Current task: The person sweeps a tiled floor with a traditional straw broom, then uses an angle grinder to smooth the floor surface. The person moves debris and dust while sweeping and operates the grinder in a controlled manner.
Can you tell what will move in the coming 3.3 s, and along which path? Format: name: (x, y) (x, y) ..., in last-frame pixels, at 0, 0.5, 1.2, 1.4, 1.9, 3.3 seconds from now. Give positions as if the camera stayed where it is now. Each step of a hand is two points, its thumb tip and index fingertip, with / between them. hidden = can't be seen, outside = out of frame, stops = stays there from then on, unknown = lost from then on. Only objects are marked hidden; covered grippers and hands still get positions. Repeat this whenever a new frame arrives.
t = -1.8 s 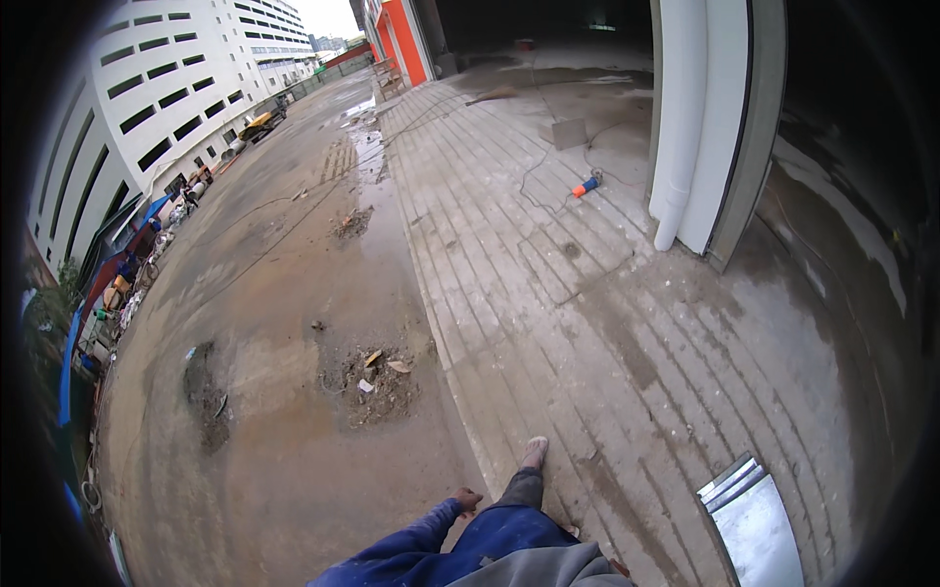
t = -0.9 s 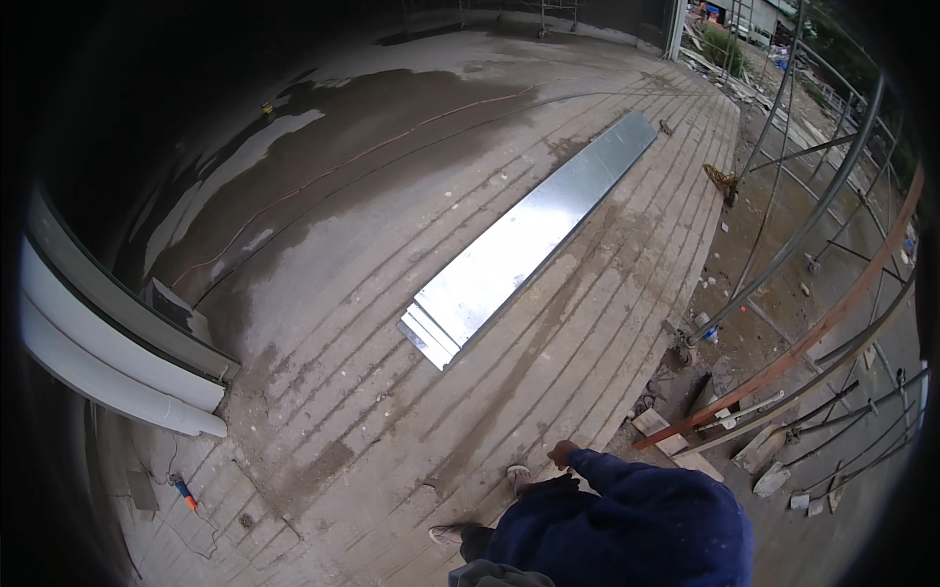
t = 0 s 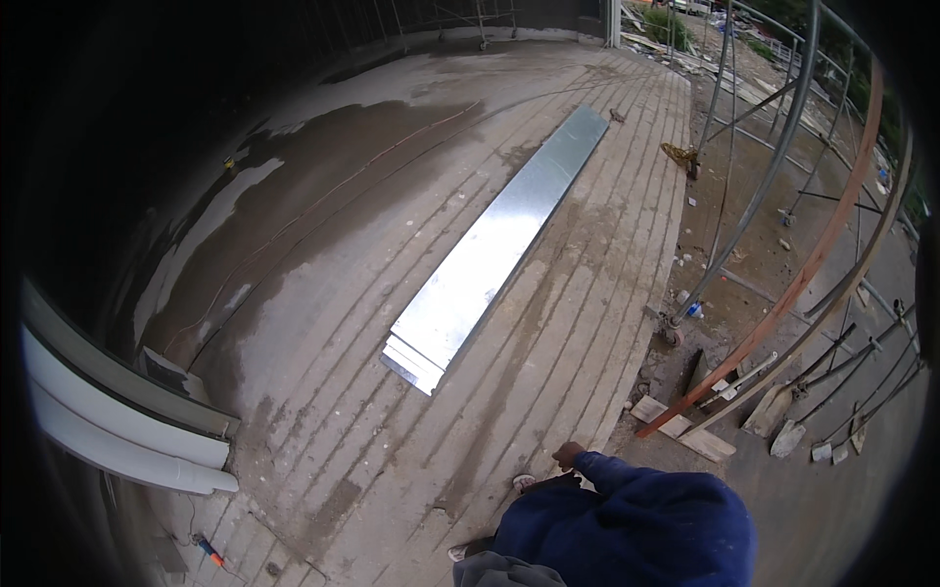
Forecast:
left hand: (455, 536)/(461, 539) outside outside outside outside outside
right hand: (555, 462)/(557, 463) (563, 469)/(566, 460) (528, 460)/(534, 458) (521, 476)/(528, 475) (542, 493)/(543, 485) (431, 560)/(437, 552)

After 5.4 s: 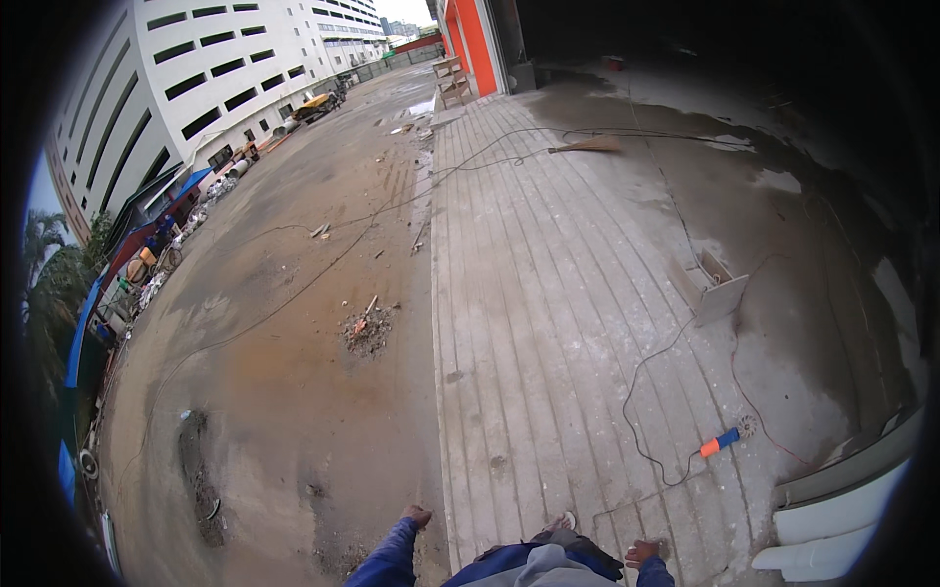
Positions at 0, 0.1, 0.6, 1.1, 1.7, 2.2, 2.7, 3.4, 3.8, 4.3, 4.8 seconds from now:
straw stick broom: (586, 145) (586, 145) (586, 145) (586, 145) (586, 145) (586, 145) (586, 145) (586, 145) (586, 145) (593, 155) (580, 122)
left hand: (428, 514)/(427, 519) (413, 520)/(415, 526) (468, 485)/(469, 495) (482, 261)/(478, 269) (474, 292)/(477, 298) (457, 183)/(456, 188) (490, 166)/(487, 172) (506, 135)/(504, 137) (552, 130)/(551, 132) (558, 151)/(561, 151) (552, 123)/(554, 122)
right hand: (634, 542)/(632, 544) (639, 498)/(638, 501) (592, 388)/(594, 393) (574, 311)/(576, 320) (565, 208)/(567, 213) (560, 193)/(562, 195) (549, 162)/(550, 167) (545, 142)/(544, 145) (537, 129)/(544, 135) stops

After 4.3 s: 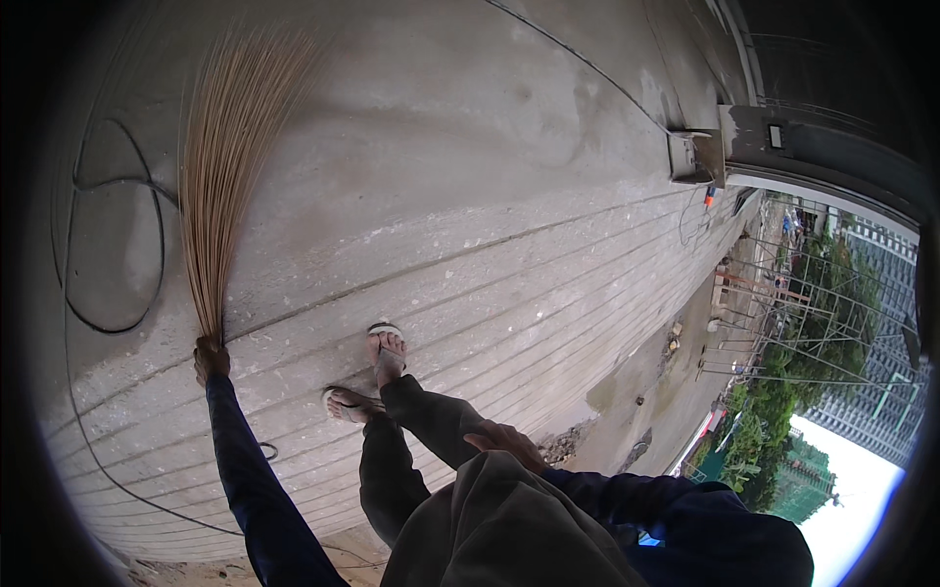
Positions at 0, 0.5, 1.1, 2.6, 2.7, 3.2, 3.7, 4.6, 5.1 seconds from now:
straw stick broom: (220, 198) (147, 285) (320, 363) (620, 245) (659, 274) (646, 259) (659, 356) (634, 412) (673, 284)
left hand: (223, 350)/(207, 339) (216, 451)/(184, 439) (365, 455)/(332, 449) (605, 303)/(593, 284) (640, 301)/(635, 283) (629, 340)/(618, 326) (647, 367)/(637, 355) (637, 400)/(626, 394) (673, 316)/(673, 304)
right hand: (471, 470)/(470, 435) (450, 497)/(456, 461) (523, 511)/(531, 481) (614, 445)/(603, 442) (624, 428)/(611, 427) (634, 403)/(628, 407) (638, 408)/(632, 405) (642, 403)/(630, 406) (653, 388)/(639, 396)

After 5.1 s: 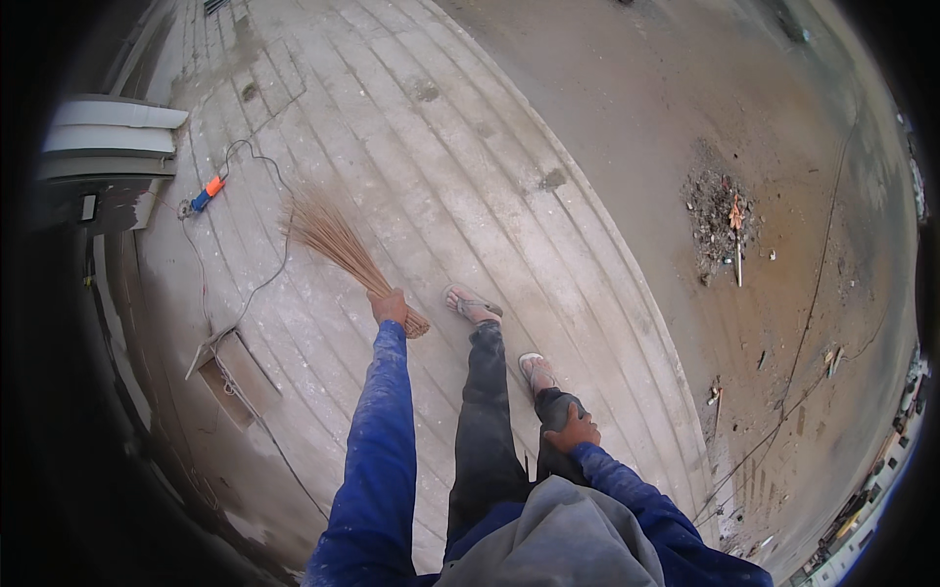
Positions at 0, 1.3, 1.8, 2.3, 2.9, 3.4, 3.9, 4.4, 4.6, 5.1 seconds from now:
straw stick broom: (348, 255) (344, 291) (345, 114) (481, 83) (372, 30) (218, 70) outside (208, 75) (274, 33) (263, 15)
left hand: (399, 292)/(379, 291) (390, 267)/(394, 280) (355, 145)/(349, 150) (440, 107)/(443, 109) (359, 50)/(354, 57) (244, 62)/(238, 75) outside (243, 60)/(241, 69) (302, 22)/(299, 31) (269, 18)/(262, 34)
right hand: (547, 436)/(576, 404) (505, 171)/(525, 141) (491, 135)/(515, 118) (480, 117)/(510, 107) (427, 73)/(455, 81) (382, 17)/(416, 15) outside outside outside outside

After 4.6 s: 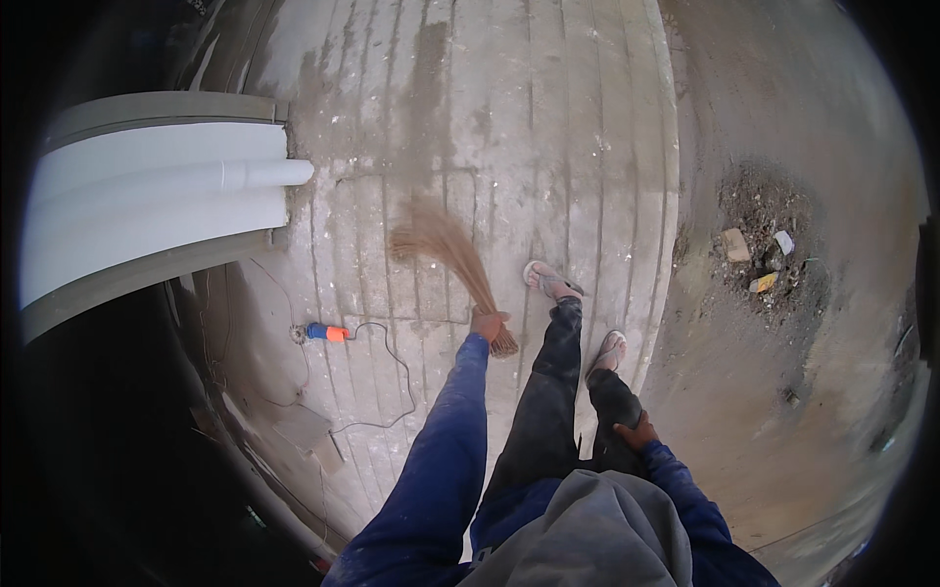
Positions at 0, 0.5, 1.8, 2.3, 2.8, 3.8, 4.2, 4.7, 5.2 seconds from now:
straw stick broom: (461, 263) (454, 235) (405, 229) (359, 227) (397, 148) (364, 110) (308, 123) (380, 60) (467, 20)
left hand: (504, 314)/(494, 309) (453, 357)/(436, 337) (468, 243)/(451, 256) (412, 307)/(392, 307) (412, 214)/(395, 205) (372, 155)/(366, 152) (346, 144)/(336, 148) (353, 129)/(343, 115) (430, 78)/(429, 68)
right hand: (613, 429)/(645, 408) (593, 346)/(613, 327) (648, 245)/(661, 238) (629, 241)/(642, 233) (600, 232)/(616, 227) (568, 194)/(591, 192) (536, 153)/(569, 125) (536, 117)/(559, 93) (529, 105)/(555, 87)

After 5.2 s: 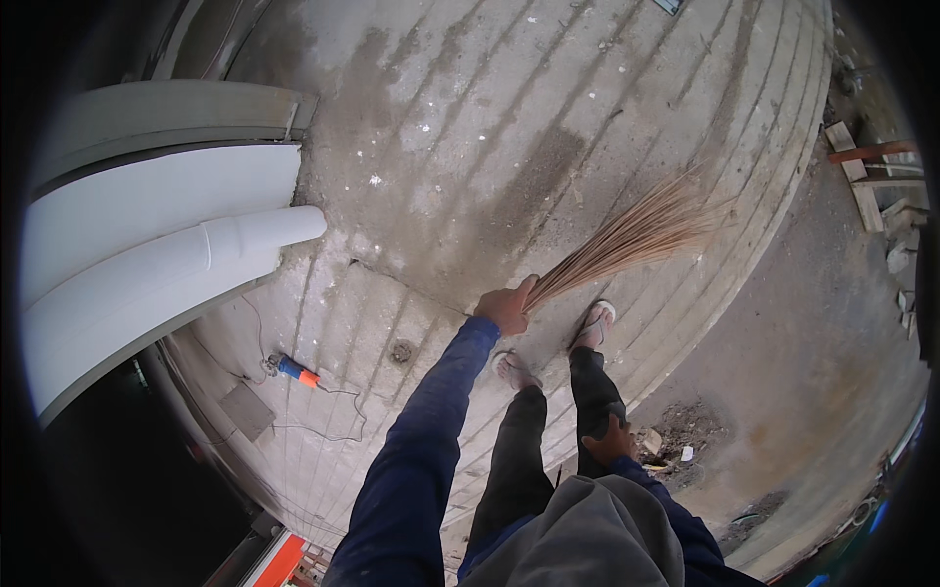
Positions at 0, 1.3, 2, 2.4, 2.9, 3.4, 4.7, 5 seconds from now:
straw stick broom: (611, 249) (612, 109) (715, 230) (609, 245) (548, 204) (654, 380) (580, 411) (615, 435)
left hand: (523, 321)/(526, 277) (555, 182)/(548, 140) (632, 293)/(637, 251) (572, 333)/(564, 299) (527, 328)/(510, 295) (558, 418)/(570, 388) (538, 460)/(535, 441) (561, 483)/(563, 454)
right hand: (587, 443)/(616, 415) (601, 431)/(627, 409) (593, 433)/(618, 415) (588, 434)/(613, 417) (585, 437)/(611, 425) (562, 458)/(595, 440) (546, 519)/(569, 507) (549, 520)/(570, 508)

